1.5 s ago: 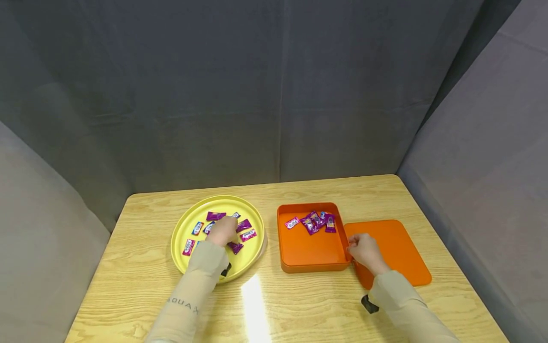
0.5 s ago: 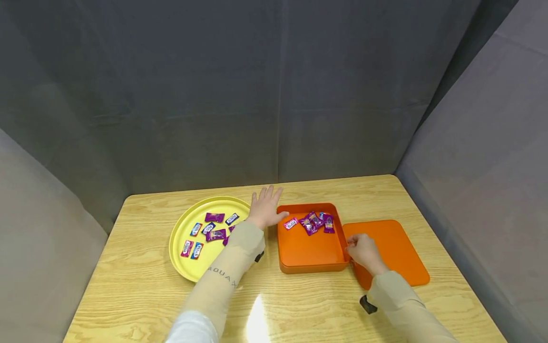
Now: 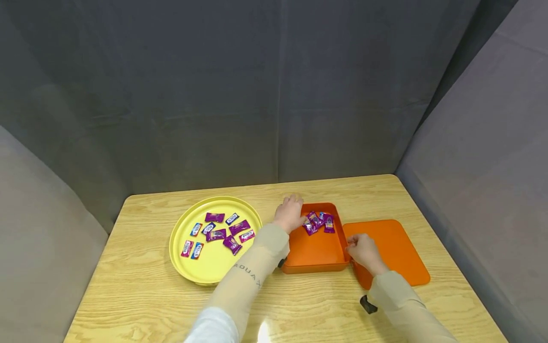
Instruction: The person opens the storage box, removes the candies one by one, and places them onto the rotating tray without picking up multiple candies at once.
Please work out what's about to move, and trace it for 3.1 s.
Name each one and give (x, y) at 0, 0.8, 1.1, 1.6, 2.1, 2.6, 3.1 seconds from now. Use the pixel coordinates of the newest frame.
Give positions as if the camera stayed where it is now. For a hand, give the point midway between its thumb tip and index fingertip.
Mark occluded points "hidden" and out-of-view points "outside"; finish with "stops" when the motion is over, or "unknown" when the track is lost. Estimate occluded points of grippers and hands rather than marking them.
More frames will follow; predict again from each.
left hand: (311, 208) (304, 224) (303, 231) (302, 231) (304, 227) (308, 217) (308, 212)

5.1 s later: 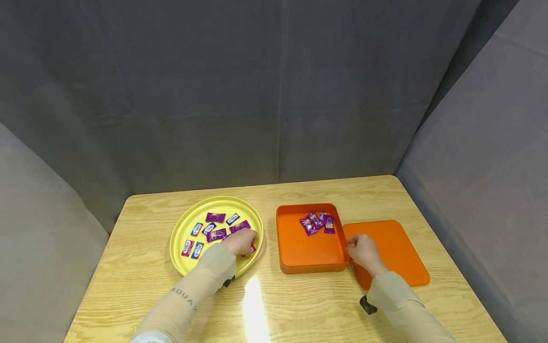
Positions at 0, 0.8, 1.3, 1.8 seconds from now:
left hand: (257, 248) (258, 247) (267, 225) unknown

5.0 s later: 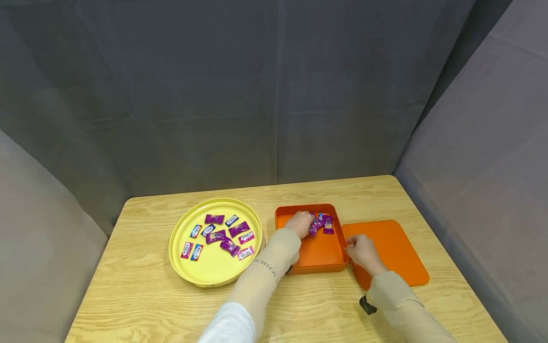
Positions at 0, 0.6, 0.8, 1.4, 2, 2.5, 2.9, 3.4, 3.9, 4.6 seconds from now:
purple wrapped candy: (313, 230) (315, 224) (300, 225) (241, 229) (217, 242) (211, 251) stops
left hand: (317, 225) (318, 222) (307, 223) (249, 228) (225, 244) (216, 251) (216, 250) (218, 248) (240, 210) unknown

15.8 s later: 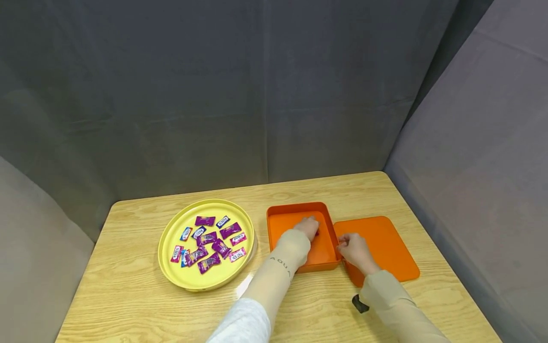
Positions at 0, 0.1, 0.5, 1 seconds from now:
purple wrapped candy: (318, 232) (317, 230) (312, 226) (306, 220)

